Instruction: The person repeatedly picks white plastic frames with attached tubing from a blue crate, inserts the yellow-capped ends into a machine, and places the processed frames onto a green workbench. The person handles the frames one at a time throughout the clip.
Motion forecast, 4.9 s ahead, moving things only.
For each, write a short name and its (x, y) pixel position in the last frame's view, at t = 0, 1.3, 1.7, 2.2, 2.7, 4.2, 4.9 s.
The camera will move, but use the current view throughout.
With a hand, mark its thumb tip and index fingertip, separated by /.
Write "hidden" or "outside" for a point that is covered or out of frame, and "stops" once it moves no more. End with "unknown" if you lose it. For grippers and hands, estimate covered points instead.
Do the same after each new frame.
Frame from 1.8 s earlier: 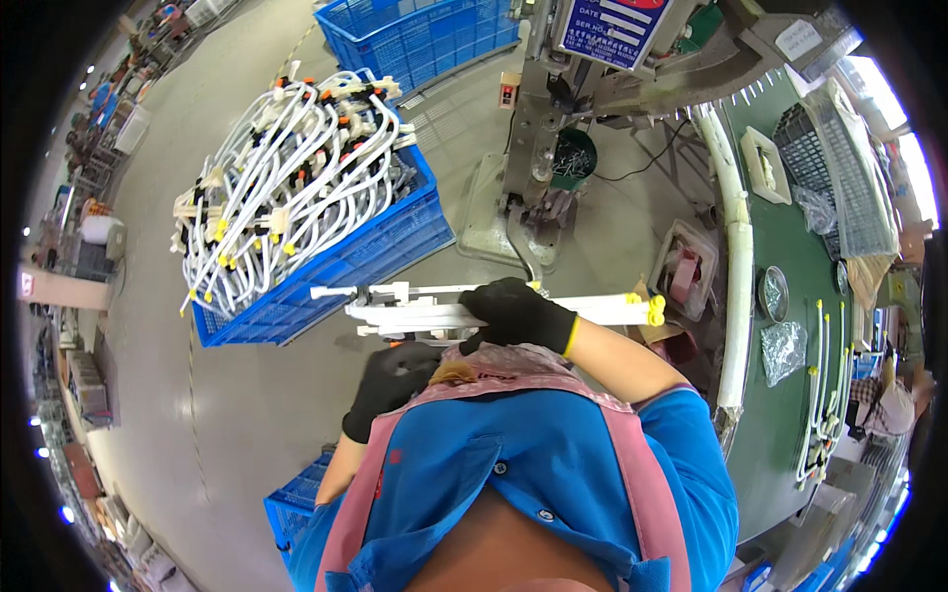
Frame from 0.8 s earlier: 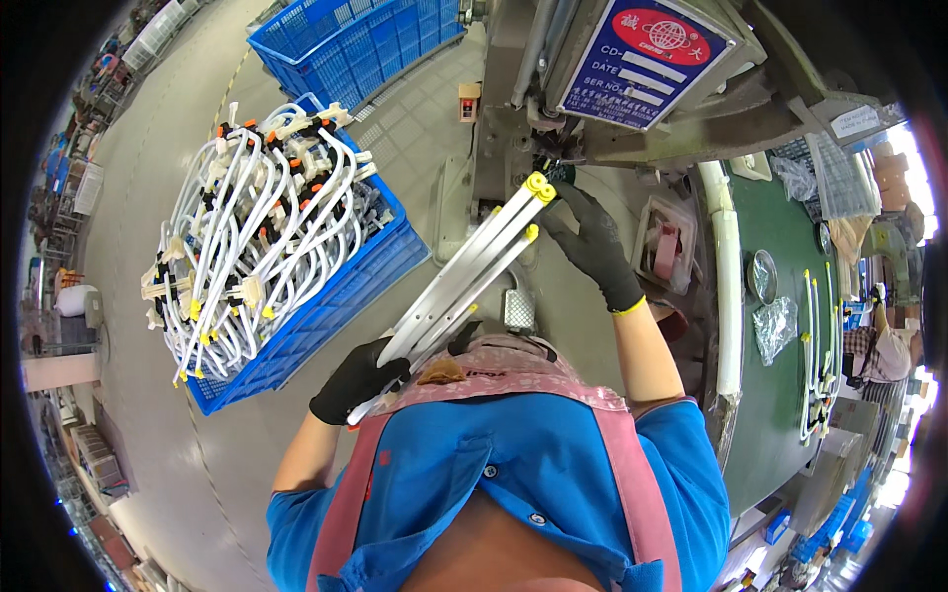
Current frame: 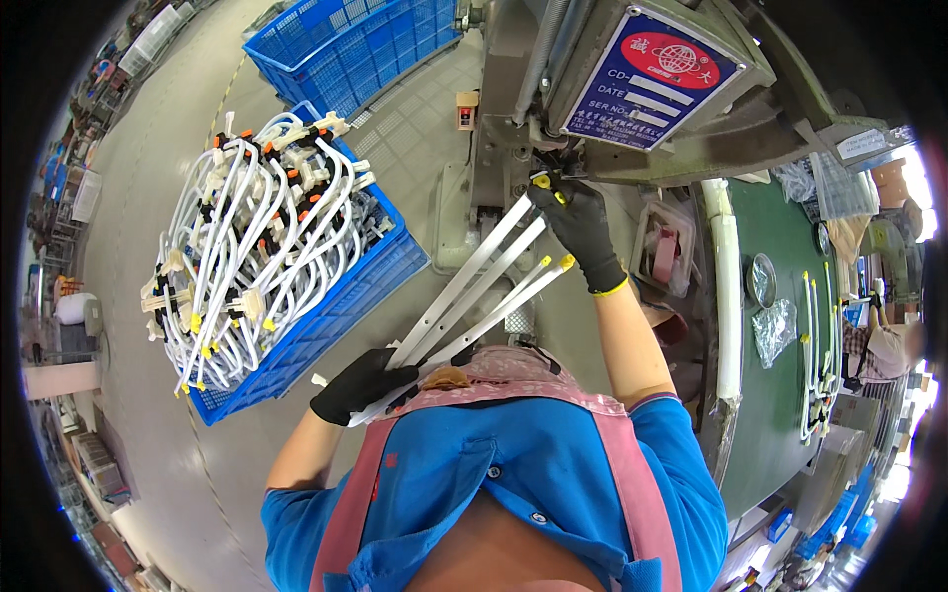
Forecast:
bunch of white tube frames with yellow end caps: (459, 300) (454, 303) (452, 300) (450, 290) (448, 305) (446, 318) (455, 320)
left hand: (416, 371)/(415, 376) (407, 371)/(408, 365) (401, 371)/(411, 365) (409, 371)/(410, 360) (407, 384)/(414, 377) (395, 405)/(387, 369) (407, 398)/(411, 348)
right hand: (534, 194)/(537, 187) (537, 211)/(536, 198) (540, 208)/(540, 197) (536, 190)/(539, 177) (531, 203)/(532, 190) (545, 221)/(546, 210) (546, 184)/(542, 176)

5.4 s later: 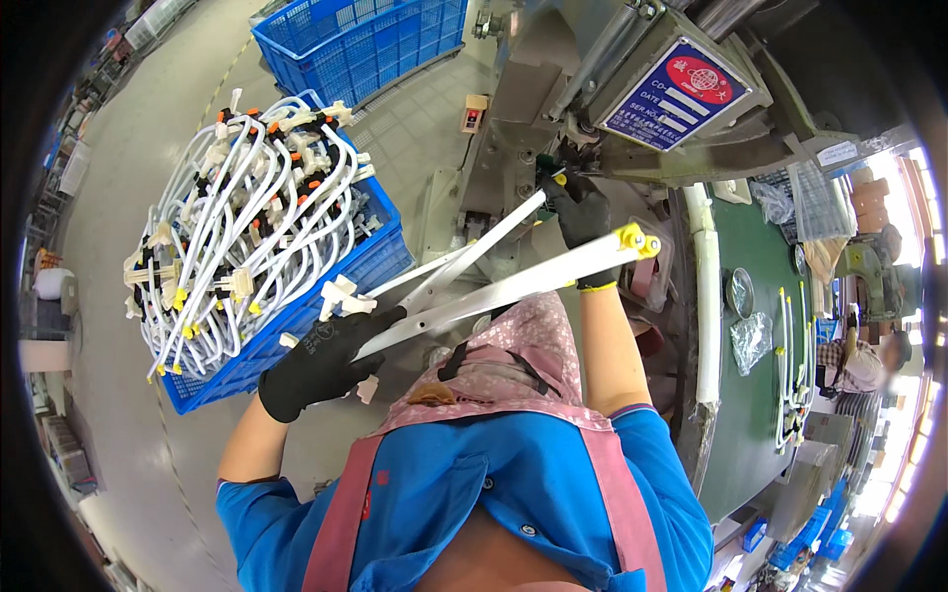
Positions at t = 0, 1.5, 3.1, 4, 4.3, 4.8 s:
bunch of white tube frames with yellow end caps: (459, 290) (463, 306) (374, 364) (461, 396) (435, 373) (428, 385)
left hand: (377, 365)/(399, 315) (383, 379)/(398, 336) (384, 448)/(363, 428) (349, 462)/(332, 455) (467, 441)/(428, 403) (441, 484)/(426, 465)
right hand: (549, 182)/(553, 177) (522, 193)/(520, 191) (496, 306)/(480, 336) (483, 350)/(452, 353) (441, 433)/(430, 435) (497, 283)/(491, 263)

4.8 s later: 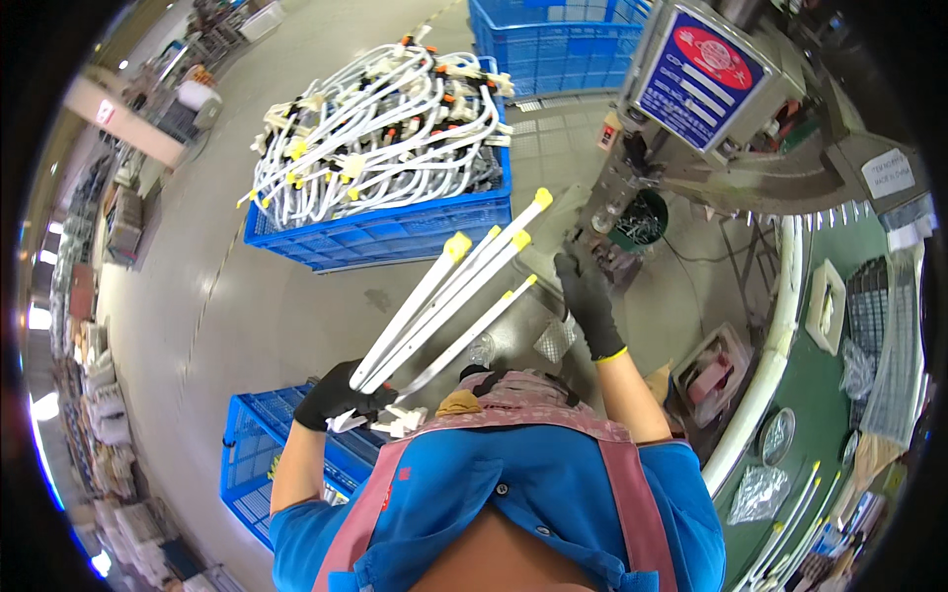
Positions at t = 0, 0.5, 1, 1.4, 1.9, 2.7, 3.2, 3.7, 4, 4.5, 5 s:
bunch of white tube frames with yellow end caps: (437, 315) (468, 290) (474, 259) (472, 257) (462, 255) (468, 248) (484, 224) (490, 227) (496, 225) (487, 231) (485, 249)
left hand: (386, 400)/(389, 379) (377, 357)/(391, 334) (384, 302)/(382, 310) (382, 293)/(381, 299) (393, 286)/(393, 288) (386, 284)/(393, 283) (425, 244)/(435, 245) (432, 248)/(442, 248) (436, 247)/(442, 251) (428, 245)/(435, 256) (432, 260)/(433, 274)
right hand: (547, 268)/(553, 251) (609, 233)/(617, 214) (625, 206)/(626, 192) (626, 205)/(631, 191) (622, 210)/(625, 201) (581, 241)/(589, 235) (630, 202)/(642, 204) (627, 193)/(641, 195) (635, 197)/(644, 201) (631, 202)/(643, 204) (623, 217)/(635, 215)

